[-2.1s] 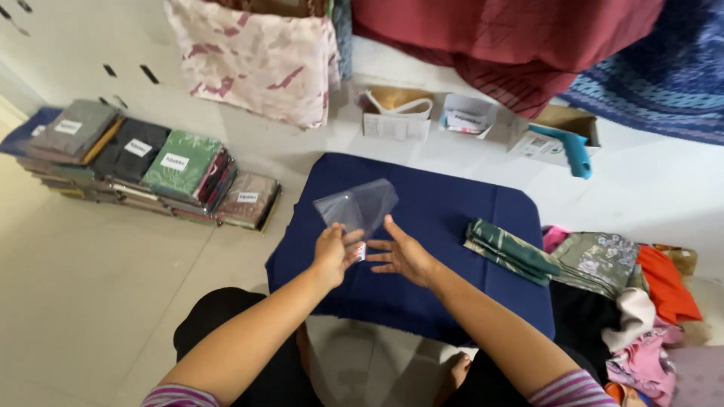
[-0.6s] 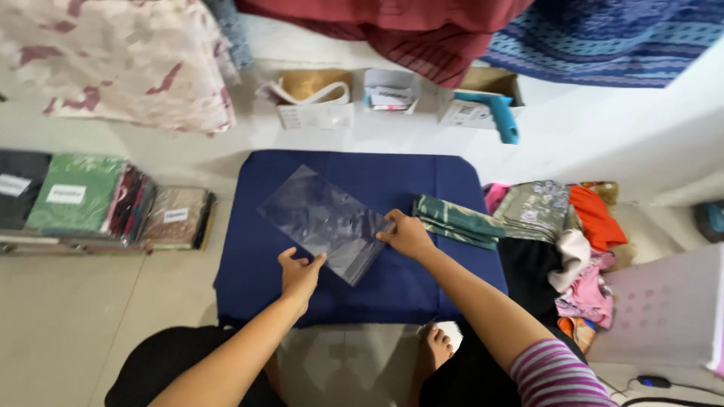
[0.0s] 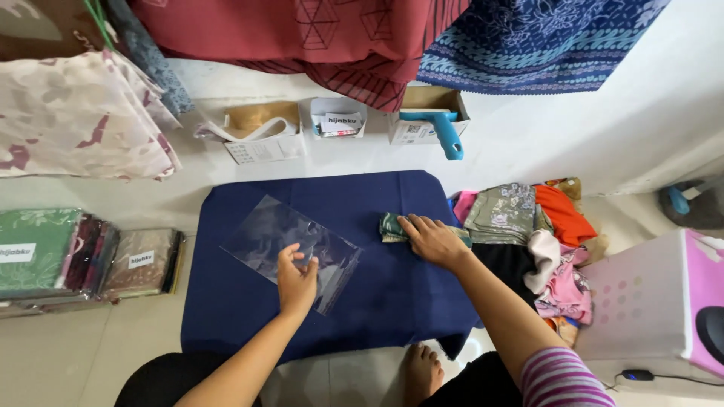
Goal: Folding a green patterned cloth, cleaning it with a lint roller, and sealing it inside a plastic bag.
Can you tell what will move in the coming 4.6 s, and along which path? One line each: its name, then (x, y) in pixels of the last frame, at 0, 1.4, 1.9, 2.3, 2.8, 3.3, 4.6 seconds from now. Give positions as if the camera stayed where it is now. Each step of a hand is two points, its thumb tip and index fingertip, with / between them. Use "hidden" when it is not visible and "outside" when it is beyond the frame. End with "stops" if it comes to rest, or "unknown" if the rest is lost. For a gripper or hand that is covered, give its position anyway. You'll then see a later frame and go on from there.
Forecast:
clear plastic bag: (292, 251) (263, 256) (276, 262) (292, 256) (295, 247) (291, 238) (286, 241)
green patterned cloth: (423, 232) (276, 266) (295, 260) (362, 260) (366, 287) (363, 290) (306, 270)
left hand: (313, 260)/(296, 248) (250, 227)/(253, 230) (234, 224)/(248, 230) (322, 281)/(321, 277) (321, 256)/(319, 255) (324, 265)/(322, 264) (300, 257)/(287, 256)
right hand: (411, 240)/(400, 216) (270, 249)/(258, 224) (303, 277)/(273, 234) (370, 275)/(339, 238) (376, 300)/(338, 275) (365, 295)/(338, 259) (322, 284)/(303, 248)

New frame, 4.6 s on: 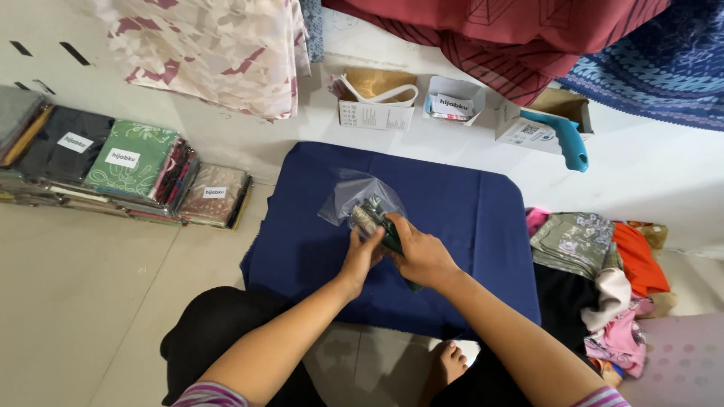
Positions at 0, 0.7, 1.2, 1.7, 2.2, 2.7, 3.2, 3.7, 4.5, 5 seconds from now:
clear plastic bag: (362, 207) (365, 205) (366, 203) (357, 194) (350, 196) (356, 193) (349, 193) (350, 196) stops
green patterned cloth: (387, 237) (400, 239) (410, 239) (405, 241) (401, 239) (394, 236) (380, 238) (376, 245) (385, 236) (380, 232)
left hand: (383, 223)/(363, 220) (369, 232)/(337, 204) (357, 209)/(334, 191) (322, 195)/(314, 184) (359, 239)/(332, 221) (364, 238)/(336, 223) (356, 224)/(346, 230) (356, 236)/(342, 235) (345, 233)/(352, 237) (364, 245)/(366, 239)
right hand: (396, 255)/(388, 216) (401, 266)/(401, 219) (396, 280)/(389, 238) (398, 284)/(366, 235) (393, 280)/(368, 245) (398, 270)/(378, 240) (375, 261)/(359, 231) (400, 268)/(421, 259) (410, 256)/(418, 245) (405, 254)/(410, 241)

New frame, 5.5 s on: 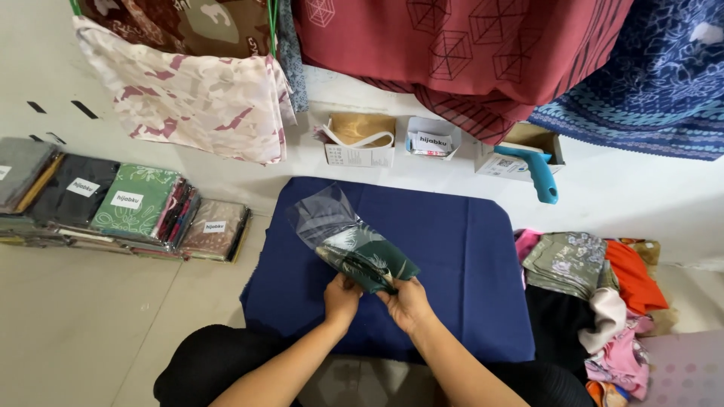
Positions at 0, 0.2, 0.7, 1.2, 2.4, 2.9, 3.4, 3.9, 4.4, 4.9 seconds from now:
clear plastic bag: (336, 231) (334, 232) (326, 234) (324, 238) (331, 241) (338, 240) (339, 239) (336, 228) (336, 238) (350, 245)
green patterned cloth: (366, 258) (366, 262) (359, 263) (355, 261) (346, 257) (351, 254) (348, 248) (345, 236) (338, 239) (340, 241)
left hand: (358, 284)/(357, 275) (353, 279)/(353, 273) (352, 279)/(342, 269) (356, 277)/(356, 275) (372, 285)/(372, 275) (362, 282)/(351, 266) (373, 286)/(366, 271) (377, 278)/(380, 272) (386, 287)/(392, 290) (397, 294)/(402, 290)
right hand: (391, 279)/(393, 266) (392, 284)/(393, 270) (390, 285)/(383, 278) (385, 282)/(376, 274) (373, 277)/(370, 265) (374, 271)/(380, 262) (361, 269)/(365, 258) (362, 255)/(361, 251) (358, 259)/(368, 253) (354, 253)/(361, 245)

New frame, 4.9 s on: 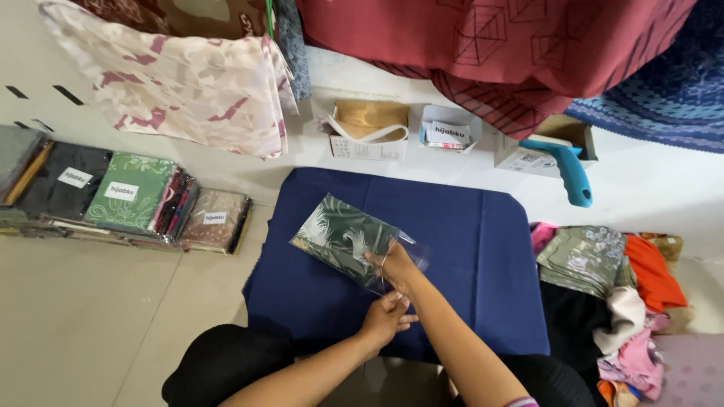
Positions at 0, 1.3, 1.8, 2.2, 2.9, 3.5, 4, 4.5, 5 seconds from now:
clear plastic bag: (359, 245) (377, 251) (372, 249) (375, 250) (380, 260) (383, 258) (375, 283) (365, 281) (366, 249)
green patterned cloth: (347, 241) (369, 250) (369, 248) (368, 249) (371, 264) (366, 264) (369, 293) (360, 291) (359, 264)
left hand: (408, 299)/(413, 294) (353, 240)/(355, 216) (364, 241)/(366, 216) (366, 243)/(366, 217) (365, 254)/(351, 228) (362, 262)/(355, 231) (365, 266)/(338, 267) (370, 226)/(365, 226) (340, 242)/(334, 236)
right hand: (363, 254)/(369, 246) (385, 285)/(394, 289) (381, 270)/(398, 239) (379, 281)/(400, 239) (406, 238)/(409, 227) (360, 261)/(372, 230) (431, 239)/(433, 235) (409, 258)/(410, 256) (420, 259)/(425, 257)

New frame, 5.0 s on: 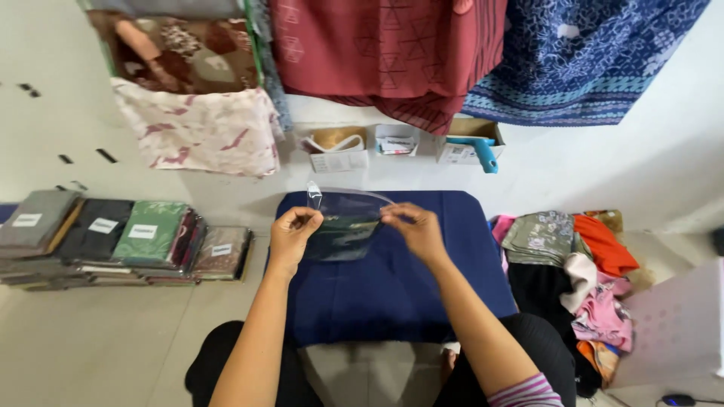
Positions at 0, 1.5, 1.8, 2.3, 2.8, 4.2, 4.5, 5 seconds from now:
clear plastic bag: (344, 224) (366, 253) (376, 256) stops
green patterned cloth: (340, 237) (358, 253) (365, 256) stops
white hijabku label: (397, 142) (397, 142) (397, 142) (397, 142) (397, 142) (378, 221) (381, 237) (384, 257)
left hand: (323, 215)/(318, 214) (411, 287)/(411, 283) (373, 239)/(370, 235) (361, 247)/(358, 228) (362, 246)/(354, 230) (371, 233)/(370, 236) (373, 237)/(369, 238) (373, 235)/(370, 232)
right hand: (381, 219)/(384, 217) (407, 229)/(405, 226) (420, 210)/(413, 203) (354, 257)/(375, 233) (363, 251)/(370, 229) (375, 228)/(369, 225) (385, 235)/(384, 228) (399, 244)/(398, 234)

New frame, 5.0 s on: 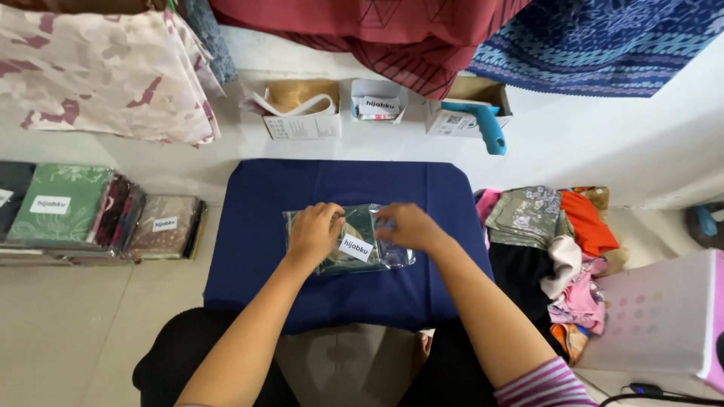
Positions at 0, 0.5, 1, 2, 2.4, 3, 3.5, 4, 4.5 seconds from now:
white hijabku label: (356, 248) (380, 222) (401, 225) (381, 229) (382, 223) (375, 225) (365, 229) (359, 233) (352, 235)
left hand: (343, 221)/(339, 216) (336, 229)/(335, 222) (337, 231)/(339, 224) (348, 243)/(350, 235) (350, 242)/(352, 233) (350, 242)/(353, 233) (348, 240)/(351, 232) (348, 255)/(330, 218) (340, 249)/(318, 212)
right hand: (375, 233)/(374, 219) (387, 221)/(384, 220) (410, 228)/(408, 227) (385, 231)/(388, 227) (387, 220)/(389, 218) (379, 219)/(384, 222) (373, 227)/(375, 225) (383, 228)/(370, 228) (384, 234)/(366, 232)

